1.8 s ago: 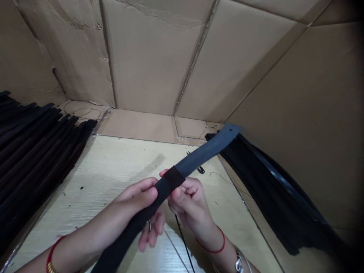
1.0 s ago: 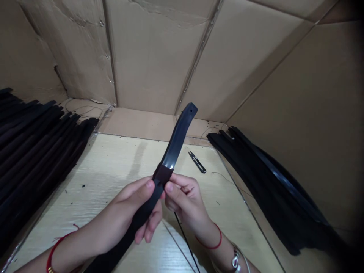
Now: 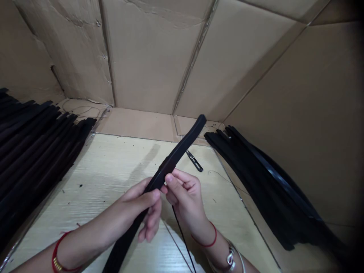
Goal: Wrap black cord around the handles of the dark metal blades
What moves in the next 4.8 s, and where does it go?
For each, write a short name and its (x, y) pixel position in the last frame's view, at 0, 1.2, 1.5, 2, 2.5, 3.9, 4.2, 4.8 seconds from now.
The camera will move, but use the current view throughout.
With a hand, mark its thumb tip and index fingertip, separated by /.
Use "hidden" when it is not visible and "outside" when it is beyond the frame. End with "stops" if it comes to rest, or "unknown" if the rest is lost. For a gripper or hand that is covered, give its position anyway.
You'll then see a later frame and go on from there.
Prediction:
curved dark metal blade: (158, 180) (158, 183) (166, 188) (161, 182) (165, 182) (161, 180) (163, 183) (166, 183)
left hand: (162, 189)/(161, 201) (158, 186)/(160, 209) (156, 187)/(169, 211) (167, 204)/(155, 213) (154, 182)/(166, 220) (155, 179)/(163, 210) (156, 184)/(162, 219) (166, 201)/(162, 211)
right hand: (166, 174)/(161, 185) (166, 173)/(161, 184) (176, 179)/(159, 172) (168, 175)/(160, 177) (175, 176)/(163, 168) (171, 172)/(169, 189) (172, 177)/(159, 176) (172, 178)/(160, 169)

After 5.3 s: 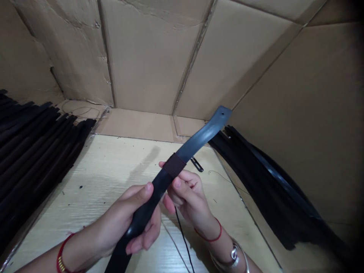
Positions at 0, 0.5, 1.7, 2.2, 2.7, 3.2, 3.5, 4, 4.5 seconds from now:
curved dark metal blade: (163, 180) (161, 177) (185, 134) (216, 104) (191, 106) (179, 99) (182, 94) (204, 112) (207, 115)
black cord: (181, 233) (180, 227) (213, 202) (238, 175) (215, 172) (220, 172) (217, 173) (228, 184) (231, 184)
left hand: (153, 180)/(169, 206) (166, 198)/(159, 204) (177, 152)/(166, 165) (196, 130)/(180, 137) (181, 121)/(165, 139) (157, 115)/(145, 123) (160, 114)/(143, 123) (184, 119)/(168, 147) (190, 124)/(183, 158)
right hand: (172, 177)/(160, 169) (168, 171)/(160, 168) (199, 120)/(185, 121) (254, 85)/(251, 132) (207, 96)/(193, 100) (208, 101)/(187, 114) (204, 100)/(185, 116) (227, 100)/(219, 133) (234, 90)/(204, 101)

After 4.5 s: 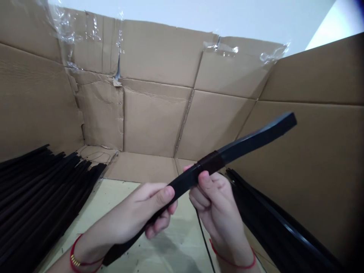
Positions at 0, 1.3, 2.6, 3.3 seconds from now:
curved dark metal blade: (188, 179) (186, 177) (179, 172) (181, 175)
black cord: (203, 237) (197, 229) (192, 231) (199, 228)
left hand: (178, 184)/(177, 211) (174, 177)/(174, 203) (172, 176)/(165, 189) (175, 179)/(165, 201)
right hand: (197, 169)/(184, 170) (193, 166)/(183, 162) (188, 167)/(185, 179) (186, 168)/(176, 165)

